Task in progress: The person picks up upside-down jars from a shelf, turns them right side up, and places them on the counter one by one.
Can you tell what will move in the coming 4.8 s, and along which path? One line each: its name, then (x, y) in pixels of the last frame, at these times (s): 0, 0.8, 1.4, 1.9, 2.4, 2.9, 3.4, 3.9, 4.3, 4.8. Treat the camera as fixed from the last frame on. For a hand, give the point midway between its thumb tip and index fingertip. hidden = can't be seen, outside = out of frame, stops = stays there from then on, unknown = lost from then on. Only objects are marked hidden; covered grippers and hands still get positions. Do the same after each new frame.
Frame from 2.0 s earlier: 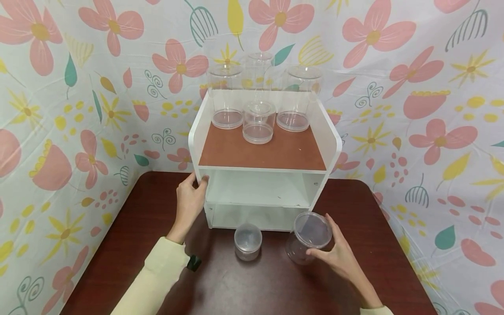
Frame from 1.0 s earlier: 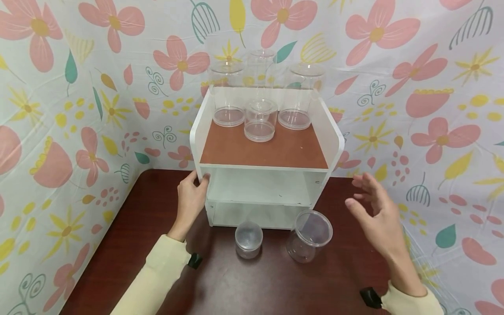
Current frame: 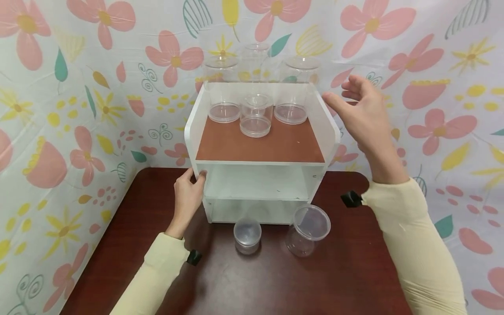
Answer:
tall clear plastic jar with lid: (296, 91) (296, 91) (295, 90) (294, 90) (298, 89) (308, 86) (317, 88) (328, 96) (326, 110) (329, 133)
right hand: (346, 84) (312, 69) (307, 69) (310, 67) (314, 64) (325, 60) (339, 63) (356, 75) (358, 91) (360, 115)

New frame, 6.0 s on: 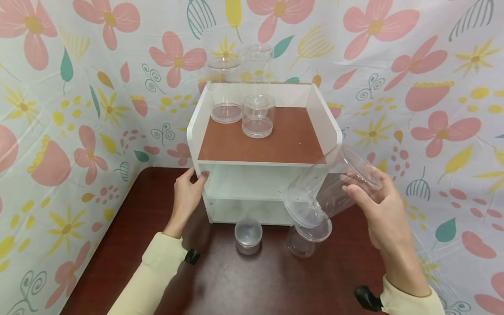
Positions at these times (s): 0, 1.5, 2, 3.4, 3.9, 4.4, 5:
tall clear plastic jar with lid: (332, 188) (293, 207) (283, 210) (265, 210) (252, 208) (235, 211) (214, 213)
left hand: (214, 168) (248, 212) (259, 225) (250, 219) (229, 212) (215, 206) (200, 203)
right hand: (361, 176) (325, 197) (313, 201) (308, 202) (332, 184) (327, 175) (325, 175)

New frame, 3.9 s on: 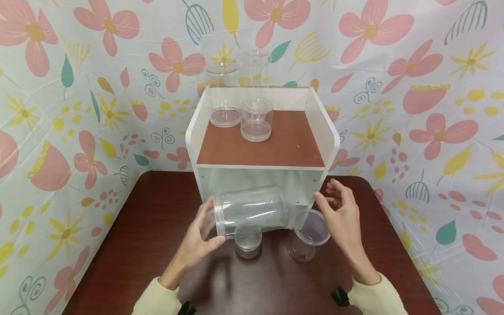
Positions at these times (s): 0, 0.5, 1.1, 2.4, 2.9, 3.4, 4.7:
tall clear plastic jar with lid: (250, 211) (233, 214) (213, 216) (202, 226) (206, 232) (209, 236) (214, 235)
left hand: (228, 215) (214, 209) (198, 206) (199, 212) (205, 218) (211, 222) (218, 225)
right hand: (330, 186) (325, 177) stops

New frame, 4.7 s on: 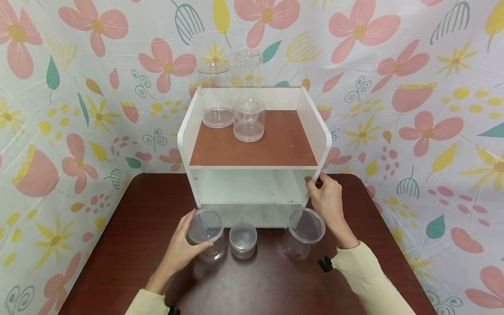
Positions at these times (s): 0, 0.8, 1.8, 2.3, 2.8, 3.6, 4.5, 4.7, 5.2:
short clear plastic jar with lid: (249, 120) (249, 120) (249, 120) (249, 120) (249, 120) (249, 120) (249, 120) (247, 123) (233, 130)
left hand: (212, 226) (216, 227) (218, 174) (224, 142) (236, 122) (251, 111) (254, 109) (253, 110) (238, 116)

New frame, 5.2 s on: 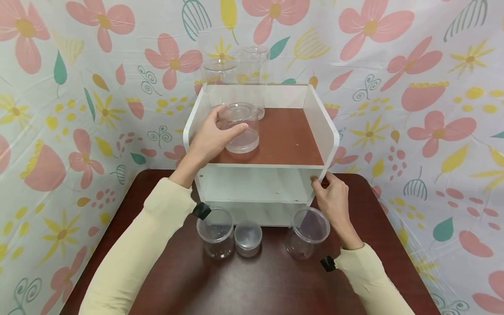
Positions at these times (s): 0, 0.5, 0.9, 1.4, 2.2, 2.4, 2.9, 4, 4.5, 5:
short clear plastic jar with lid: (239, 128) (233, 139) (229, 149) (229, 160) (231, 190) (232, 194) (240, 206) (252, 209) (256, 209) (259, 209)
left hand: (244, 114) (237, 126) (232, 135) (231, 150) (235, 179) (236, 184) (244, 195) (253, 200) stops
right hand: (322, 177) (323, 177) (322, 176) (322, 176) (321, 177) (321, 177) (321, 175) (318, 198) (293, 212) (278, 219)

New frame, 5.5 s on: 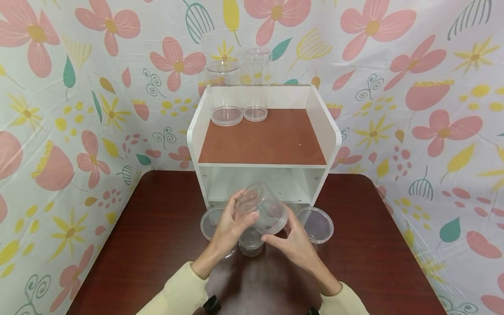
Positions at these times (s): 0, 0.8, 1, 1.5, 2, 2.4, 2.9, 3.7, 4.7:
short clear plastic jar with lid: (263, 208) (275, 209) (280, 208) (287, 207) (289, 210) (290, 215) (289, 219) (279, 233) (280, 236)
left hand: (261, 202) (245, 195) (237, 192) (213, 186) (205, 180) (212, 174) stops
right hand: (275, 218) (290, 218) (295, 216) (305, 213) (312, 213) (309, 213) (302, 217) (287, 229) (289, 232)

